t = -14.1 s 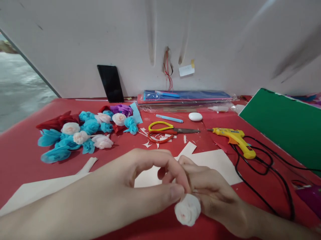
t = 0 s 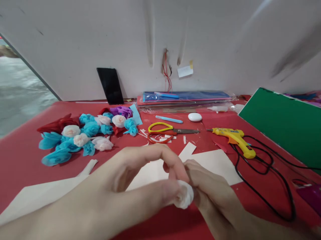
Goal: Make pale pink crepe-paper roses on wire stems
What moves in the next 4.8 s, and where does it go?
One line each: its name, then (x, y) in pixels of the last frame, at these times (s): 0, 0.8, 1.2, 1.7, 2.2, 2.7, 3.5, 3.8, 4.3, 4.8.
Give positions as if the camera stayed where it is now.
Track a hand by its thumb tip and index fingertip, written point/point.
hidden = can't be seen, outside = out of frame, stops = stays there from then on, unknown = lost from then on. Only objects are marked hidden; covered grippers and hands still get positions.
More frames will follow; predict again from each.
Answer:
pale pink crepe-paper rose on wire stem: (184, 195) (193, 191) (192, 197) (186, 202) (184, 191) (191, 173) (187, 176) (184, 170) (183, 164) (197, 158)
left hand: (181, 168)/(177, 189) (184, 174)/(184, 179) (178, 185)/(175, 190) (179, 185)/(189, 209) (174, 172)/(187, 188) (187, 168)/(190, 172) (198, 185)/(198, 192) (197, 179)/(193, 193) (189, 165)/(187, 177) (169, 149)/(181, 153)
right hand: (161, 173)/(156, 174) (177, 182)/(185, 204) (174, 183)/(164, 205) (171, 186)/(174, 209) (178, 185)/(177, 201) (187, 176)/(191, 196) (182, 182)/(181, 224) (173, 178)/(174, 205) (184, 167)/(174, 183) (192, 159)/(180, 173)

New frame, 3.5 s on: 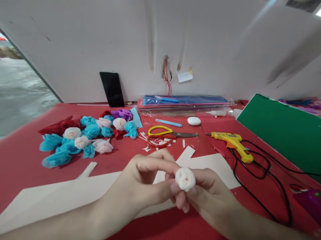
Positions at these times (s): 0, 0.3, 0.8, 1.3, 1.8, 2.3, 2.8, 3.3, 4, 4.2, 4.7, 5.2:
pale pink crepe-paper rose on wire stem: (185, 179) (183, 173) (181, 167) (195, 162) (186, 143) (174, 155) (174, 155) (173, 155) (173, 155) (179, 151) (193, 155) (187, 157)
pale pink crepe-paper petal: hidden hidden hidden hidden (154, 163) (156, 165) (156, 162) (155, 160) (153, 156) (157, 158) (167, 151) (176, 153)
left hand: (195, 187)/(196, 194) (195, 181)/(191, 195) (187, 169)/(186, 180) (169, 153)/(180, 157) (158, 153)/(155, 153) (154, 165)/(154, 159) (155, 161)/(154, 155) (154, 156)/(152, 151) (153, 153)/(152, 149) (155, 151)/(151, 154) (159, 150)/(169, 160) (182, 165)/(190, 177)
right hand: (181, 184)/(179, 224) (172, 180)/(173, 207) (183, 171)/(173, 185) (190, 163)/(179, 176) (183, 149)/(184, 164) (168, 157)/(167, 165) (169, 156)/(170, 169) (169, 155)/(174, 171) (172, 159)/(173, 172) (176, 159)/(175, 173) (188, 160)/(180, 174) (183, 166)/(179, 191)

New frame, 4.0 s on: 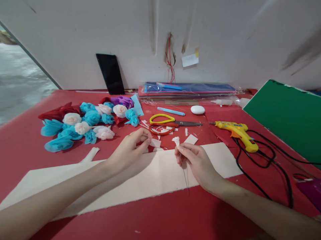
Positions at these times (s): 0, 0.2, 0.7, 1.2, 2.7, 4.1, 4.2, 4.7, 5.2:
pale pink crepe-paper rose on wire stem: (176, 141) (183, 136) (199, 140) (193, 141) (205, 173) (195, 159) (194, 160) (194, 159) (184, 152)
pale pink crepe-paper petal: (155, 143) (159, 144) (170, 134) (180, 137) (193, 155) (190, 144) (190, 145) (192, 147) (177, 144)
left hand: (156, 140)/(154, 136) (157, 137)/(153, 140) (162, 134)/(173, 144) (187, 150)/(197, 161) (215, 177)/(226, 184) (187, 143)/(200, 167) (185, 143)/(196, 168) (183, 145)/(207, 154) (183, 156)/(190, 159)
right hand: (175, 145)/(176, 158) (180, 144)/(179, 158) (194, 145)/(185, 159) (188, 151)/(183, 176) (189, 190)/(187, 210) (186, 149)/(176, 155) (185, 150)/(176, 156) (184, 149)/(177, 161) (183, 149)/(182, 162)

